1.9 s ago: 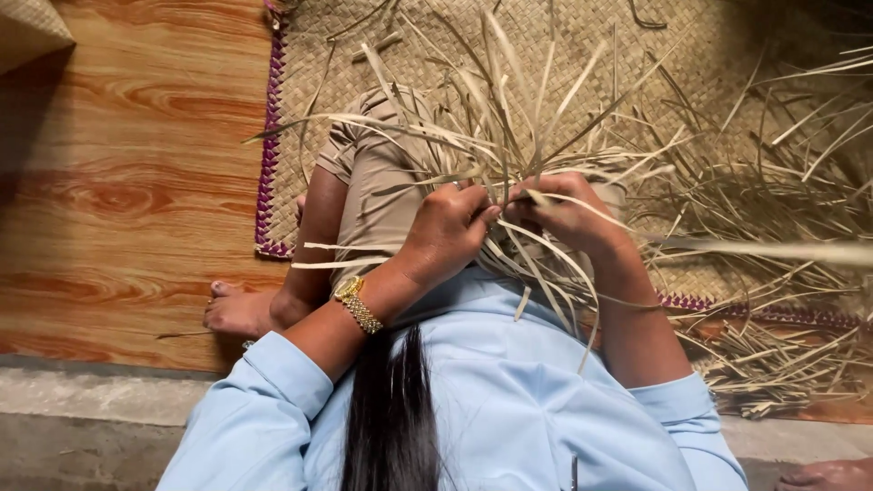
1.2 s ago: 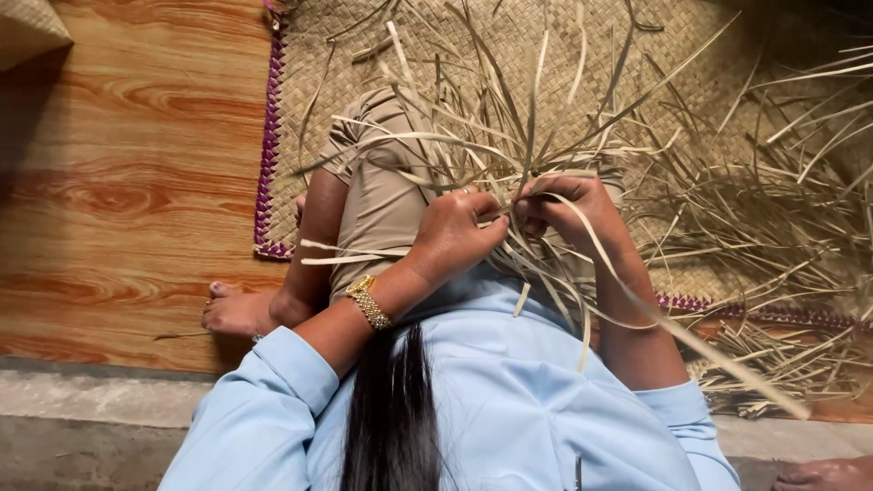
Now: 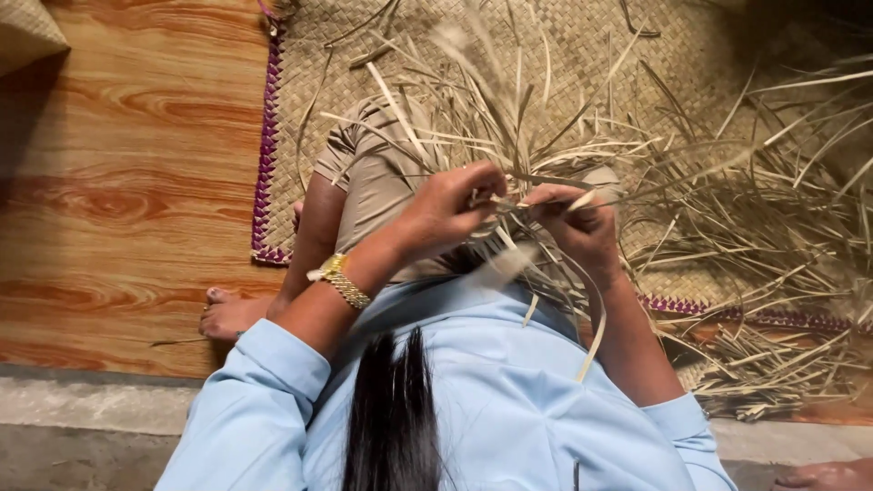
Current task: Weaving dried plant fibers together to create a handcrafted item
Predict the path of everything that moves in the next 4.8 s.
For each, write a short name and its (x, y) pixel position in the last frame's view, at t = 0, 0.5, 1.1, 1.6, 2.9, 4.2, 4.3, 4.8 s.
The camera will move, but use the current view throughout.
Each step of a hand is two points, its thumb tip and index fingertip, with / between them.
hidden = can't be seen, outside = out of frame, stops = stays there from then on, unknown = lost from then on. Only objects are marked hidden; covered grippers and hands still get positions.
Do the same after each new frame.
partly woven dried-fiber piece with loose strands: (510, 202) (506, 202) (508, 195) (501, 198) (482, 195) (498, 203) stops
left hand: (490, 205)/(502, 190) (501, 207)/(496, 209) (504, 200)/(496, 200) (495, 203)/(489, 205) (500, 201)/(487, 198) (499, 217)/(490, 214) (492, 207)/(487, 211) (502, 206)/(500, 210)
right hand: (528, 215)/(531, 204) (507, 220)/(505, 220) (514, 204)/(519, 198) (509, 212)/(502, 213) (486, 231)/(471, 212) (525, 232)/(518, 223) (511, 247)/(498, 243) (517, 214)/(516, 207)

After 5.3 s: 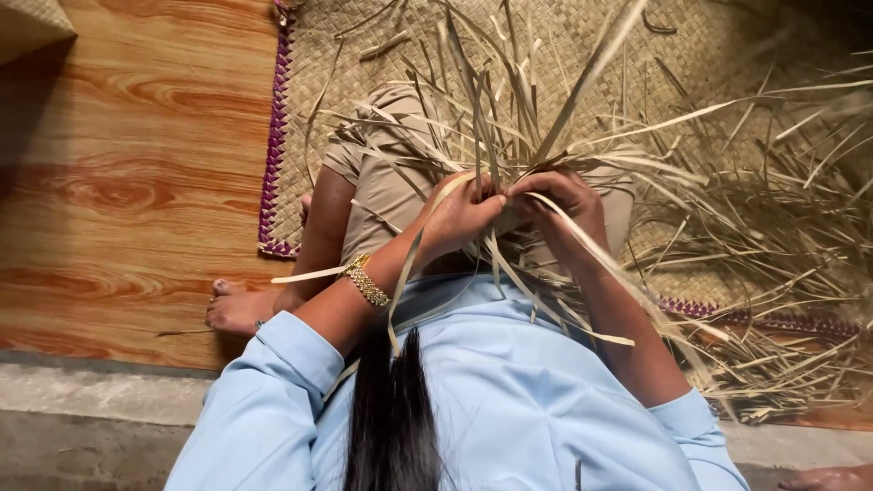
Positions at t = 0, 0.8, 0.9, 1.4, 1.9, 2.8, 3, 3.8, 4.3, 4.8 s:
partly woven dried-fiber piece with loose strands: (507, 199) (514, 198) (512, 199) (510, 196) (489, 198) (471, 185) (473, 191) (478, 189) stops
left hand: (509, 207)/(496, 210) (510, 208)/(501, 220) (501, 207)/(489, 217) (508, 199)/(498, 220) (477, 190)/(471, 203) (465, 197)/(467, 185) (470, 199)/(474, 189) (470, 203)/(465, 208) (478, 210)/(471, 214) (485, 214)/(481, 215)
right hand: (517, 204)/(515, 187) (527, 176)/(535, 174) (540, 177)/(544, 176) (528, 192)/(527, 194) (411, 264)/(404, 261) (490, 175)/(477, 164) (474, 171)/(481, 160) (501, 160)/(504, 147) (491, 161)/(485, 142) (474, 147)/(485, 136)

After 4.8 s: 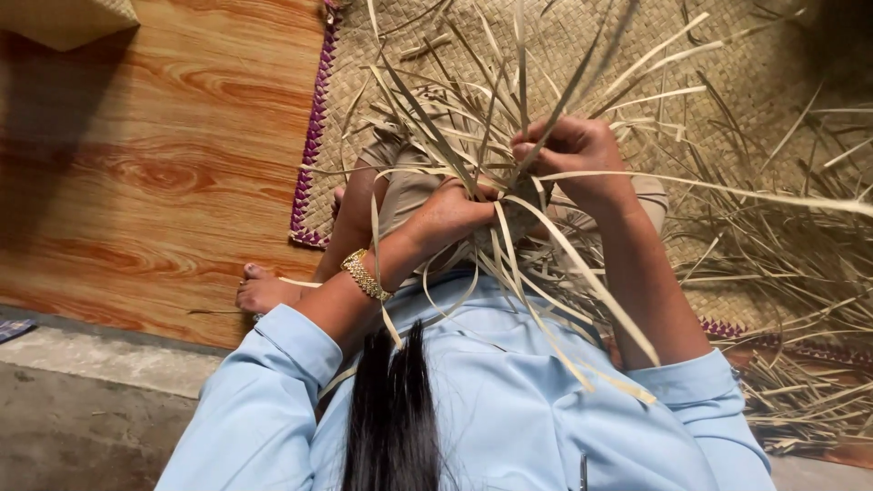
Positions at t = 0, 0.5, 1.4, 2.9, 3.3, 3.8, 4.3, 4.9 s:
partly woven dried-fiber piece with loose strands: (511, 196) (512, 196) (493, 197) (507, 212) stops
left hand: (512, 219)/(507, 221) (507, 215)/(507, 215) (468, 197)/(466, 196) (498, 222)/(505, 221) (501, 223)/(503, 221) (496, 228)/(484, 239) (492, 233)/(487, 236) (497, 231)/(504, 229)
right hand: (504, 153)/(515, 142) (524, 171)/(513, 160) (518, 198)/(521, 188) (499, 172)/(502, 163) (516, 199)/(513, 190) (512, 228)/(514, 223) (516, 231)/(516, 222) (531, 196)/(528, 155)

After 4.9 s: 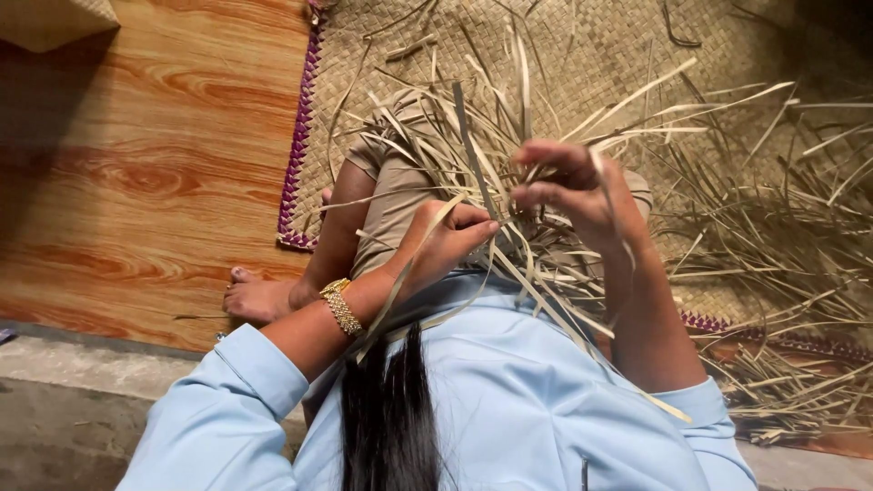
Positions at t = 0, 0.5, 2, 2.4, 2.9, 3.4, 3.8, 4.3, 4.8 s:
left hand: (494, 229)/(500, 227) (498, 232)/(504, 225) (491, 226)/(486, 233) (482, 222)/(481, 234) (494, 216)/(502, 211) (499, 217)/(510, 211) (495, 223)/(512, 216) (501, 225)/(510, 222) (505, 234)/(497, 243)
right hand: (527, 194)/(524, 153) (541, 200)/(545, 159) (510, 223)/(509, 219) (512, 225)/(511, 217) (533, 216)/(556, 207) (528, 214)/(523, 213) (512, 206)/(510, 200) (523, 210)/(519, 212) (516, 247)/(515, 245)

